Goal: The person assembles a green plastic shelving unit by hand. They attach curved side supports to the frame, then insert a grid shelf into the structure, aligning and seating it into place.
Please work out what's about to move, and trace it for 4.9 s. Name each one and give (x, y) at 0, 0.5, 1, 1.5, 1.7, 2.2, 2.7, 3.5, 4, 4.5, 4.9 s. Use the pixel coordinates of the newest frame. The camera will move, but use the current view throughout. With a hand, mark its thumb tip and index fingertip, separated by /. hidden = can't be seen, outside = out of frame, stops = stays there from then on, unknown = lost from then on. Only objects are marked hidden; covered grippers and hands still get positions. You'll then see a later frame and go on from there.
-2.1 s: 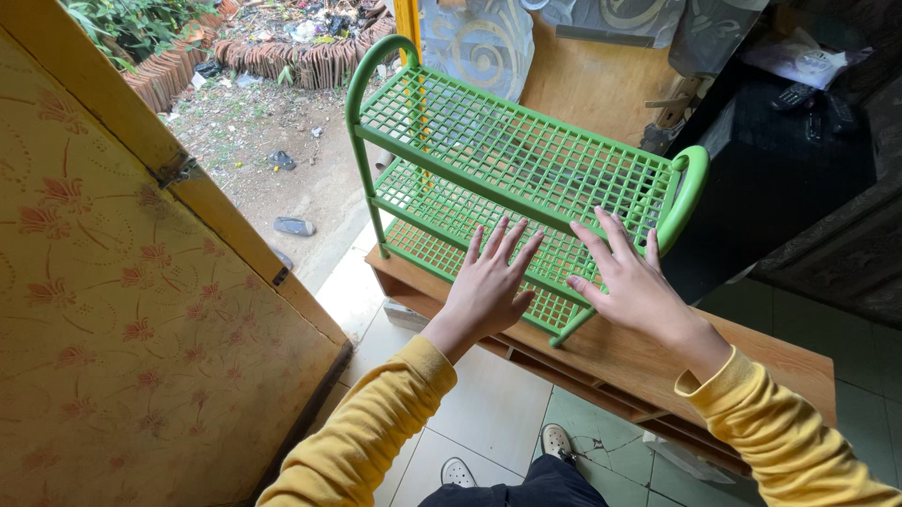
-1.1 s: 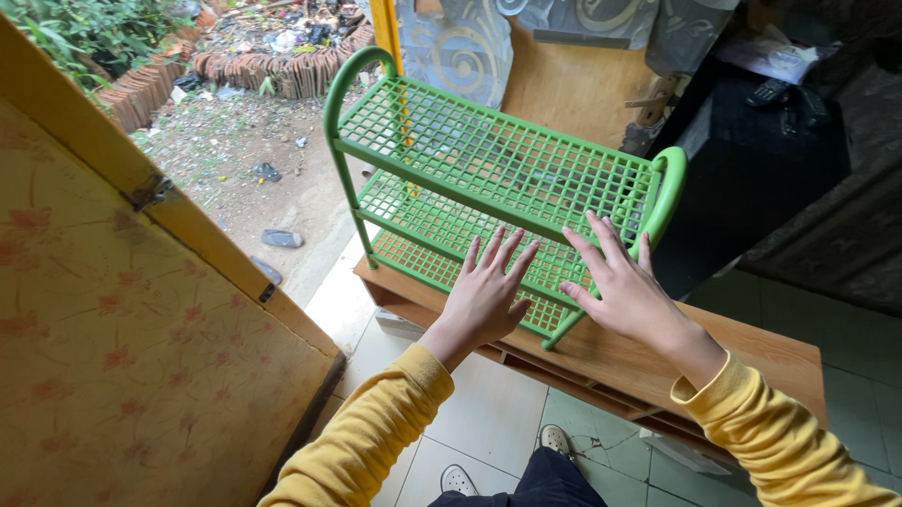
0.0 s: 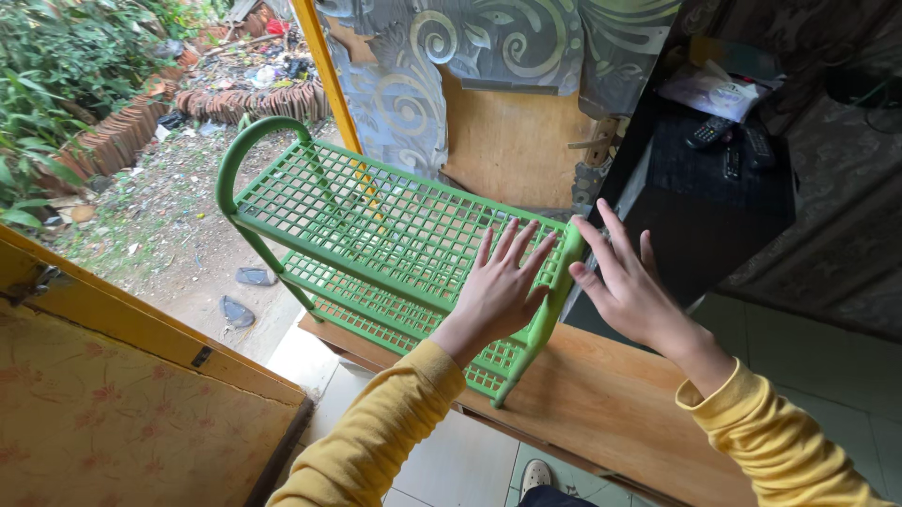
curved green plastic handle: (569, 253) (569, 253) (569, 253) (554, 276) (554, 279) (551, 280) (549, 280) (557, 287) (571, 303) (564, 309) (576, 292)
left hand: (545, 291)/(551, 233) (537, 281)/(530, 233) (539, 279)/(530, 238) (541, 275)/(528, 236) (542, 275)/(527, 235) (540, 274)/(524, 237) (540, 272)/(534, 240) (540, 276)/(533, 246) (538, 282)/(529, 252) (520, 311)/(516, 280) (513, 322)/(510, 287)
right hand: (576, 270)/(578, 222) (572, 271)/(579, 223) (562, 245)/(564, 223) (565, 241)/(564, 226) (566, 240)/(565, 225) (560, 244)/(560, 232) (554, 237)/(556, 232) (575, 242)/(568, 235) (604, 273)/(592, 257) (570, 324)/(551, 295) (551, 395)/(545, 382)

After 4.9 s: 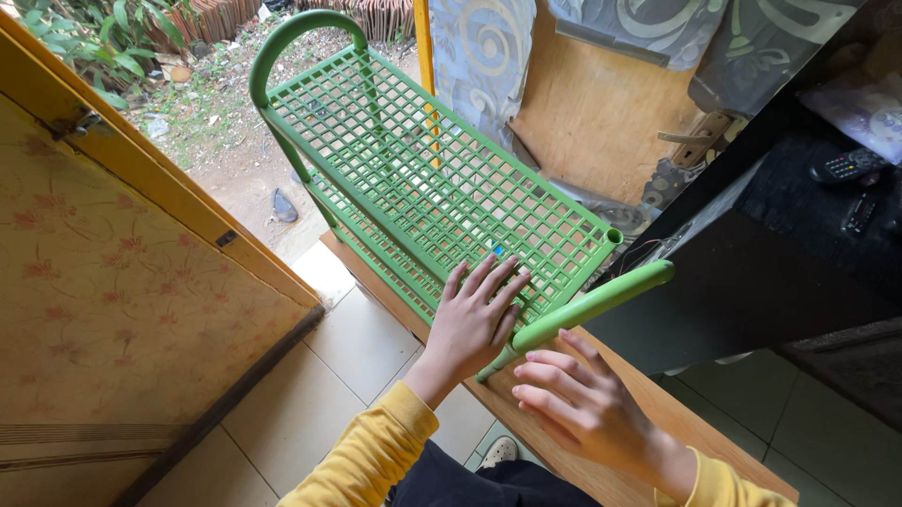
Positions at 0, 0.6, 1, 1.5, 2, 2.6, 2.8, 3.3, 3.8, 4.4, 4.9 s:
curved green plastic handle: (599, 300) (608, 295) (609, 294) (613, 295) (605, 284) (609, 284) (612, 292) (584, 279) (696, 412) outside (771, 482)
left hand: (515, 310)/(525, 270) (515, 314)/(525, 275) (515, 313)/(524, 278) (515, 315)/(523, 281) (516, 316)/(524, 282) (516, 316)/(524, 278) (517, 315)/(524, 279) (518, 322)/(521, 282) (563, 420)/(580, 377) outside/(661, 484) (707, 487)/(686, 458)
right hand: (526, 405)/(522, 390) (521, 352)/(513, 339) (513, 356)/(507, 331) (514, 362)/(514, 338) (522, 367)/(509, 333) (517, 360)/(512, 332) (516, 354)/(509, 333) (535, 309)/(517, 265) (568, 403)/(565, 330) outside outside

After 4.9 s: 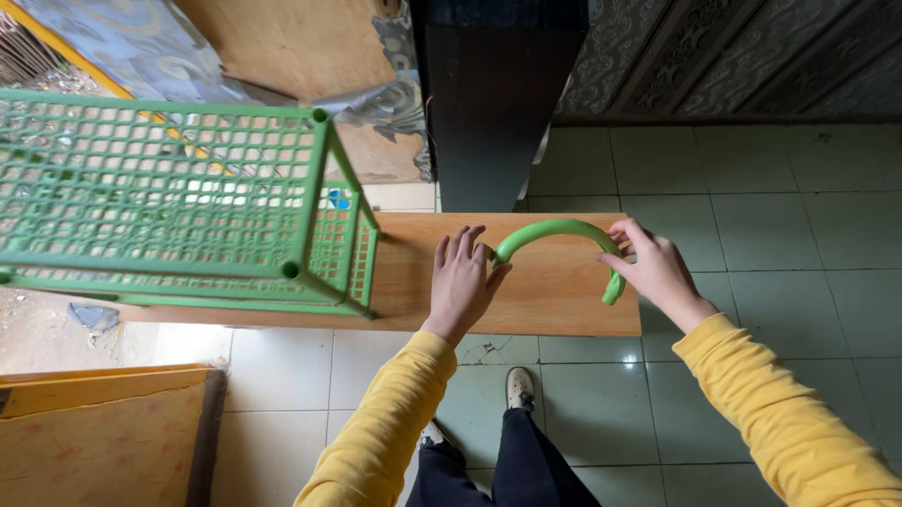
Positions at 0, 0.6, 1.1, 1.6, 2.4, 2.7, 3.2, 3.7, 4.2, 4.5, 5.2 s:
curved green plastic handle: (567, 227) (583, 224) (587, 229) (589, 222) (533, 240) (533, 240) (533, 240) (533, 240) (533, 240) hidden hidden
left hand: (508, 267)/(487, 257) (541, 233)/(534, 220) (548, 247)/(541, 229) (549, 254)/(542, 224) (567, 229)/(564, 174) (486, 238)/(476, 172) (313, 299)/(255, 246) (129, 350)/(19, 307) outside outside outside
right hand: (598, 258)/(614, 234) (613, 228)/(621, 215) (614, 223)/(618, 215) (607, 218)/(615, 199) (565, 206)/(565, 171) (485, 214)/(474, 165) (307, 288)/(266, 238) (114, 337)/(52, 289) outside outside outside

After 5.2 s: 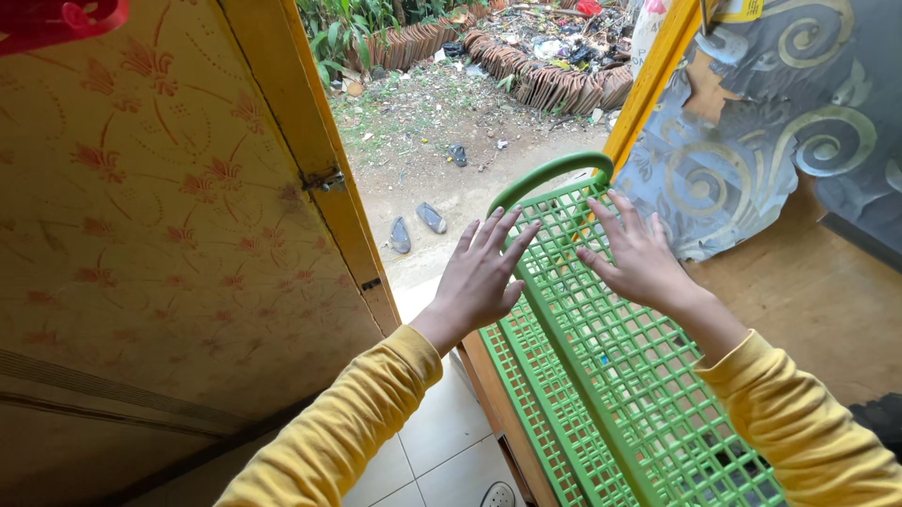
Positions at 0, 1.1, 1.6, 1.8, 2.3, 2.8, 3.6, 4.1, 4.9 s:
curved green plastic handle: (547, 172) (547, 172) (546, 143) (546, 144) (549, 156) (555, 166) (552, 183) (555, 190) (561, 169)
left hand: (521, 284)/(536, 219) (556, 167)/(568, 134) (577, 174)/(592, 147) (580, 173)/(594, 148) (581, 180)/(599, 152) (583, 180)/(595, 159) (567, 183)/(576, 158) (536, 185)/(545, 157) (502, 225)/(511, 200)
right hand: (581, 253)/(594, 200) (588, 182)/(618, 141) (600, 166)/(604, 148) (599, 163)/(602, 149) (597, 163)/(602, 151) (600, 163)/(611, 146) (586, 168)/(597, 138) (577, 191)/(607, 162) (544, 239)/(556, 201)

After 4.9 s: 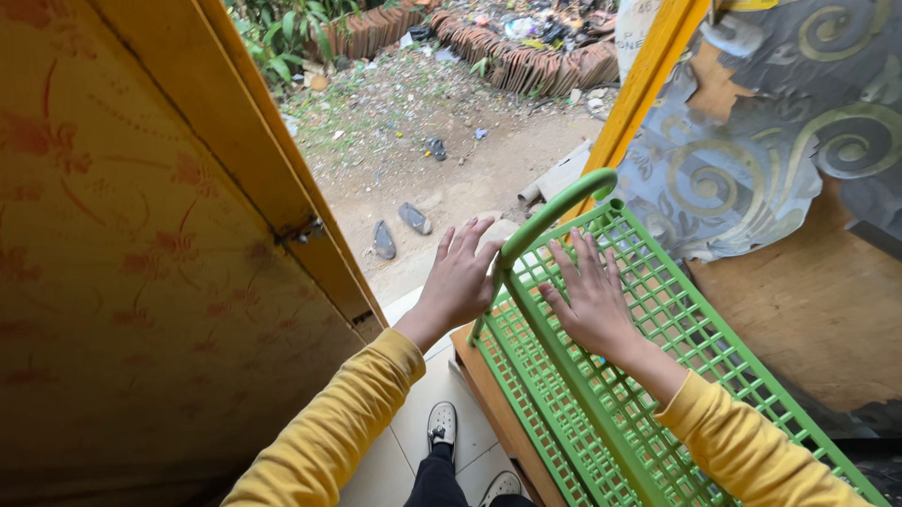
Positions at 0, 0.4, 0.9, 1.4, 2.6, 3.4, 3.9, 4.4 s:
curved green plastic handle: (560, 204) (557, 200) (562, 201) (563, 202) (548, 201) (494, 179) (477, 190) (469, 187)
left hand: (494, 273)/(503, 242) (507, 269)/(501, 238) (514, 261)/(509, 241) (513, 265)/(518, 229) (511, 288)/(504, 247) (518, 291)/(504, 260) (515, 294)/(490, 271) (463, 290)/(451, 258)
right hand: (544, 288)/(555, 240) (515, 301)/(526, 250) (505, 292)/(518, 232) (506, 289)/(516, 233) (490, 254)/(497, 236) (489, 254)/(491, 251) (495, 259)/(491, 238) (493, 259)/(501, 243)

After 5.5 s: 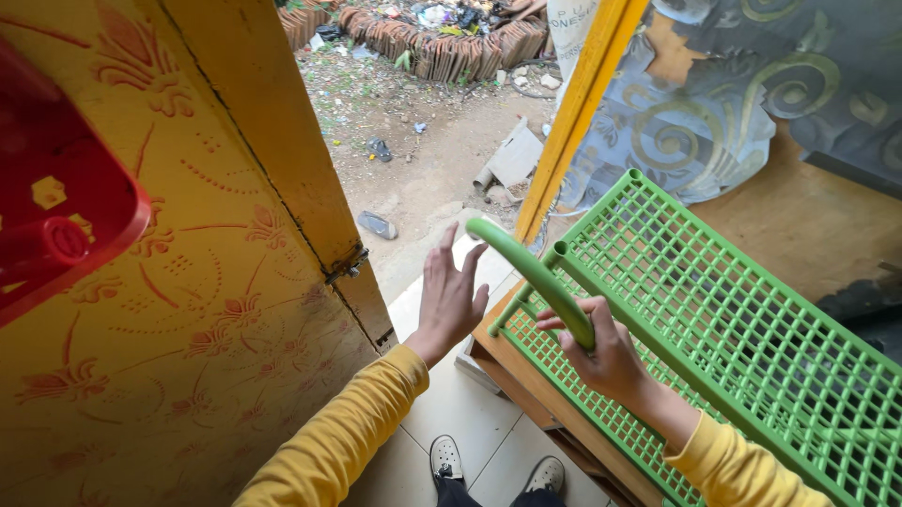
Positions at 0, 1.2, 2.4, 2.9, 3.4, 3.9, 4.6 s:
curved green plastic handle: (538, 276) outside outside outside outside outside outside
left hand: (483, 286)/(478, 243) outside outside outside outside outside outside
right hand: (561, 329)/(564, 312) outside outside outside outside outside outside

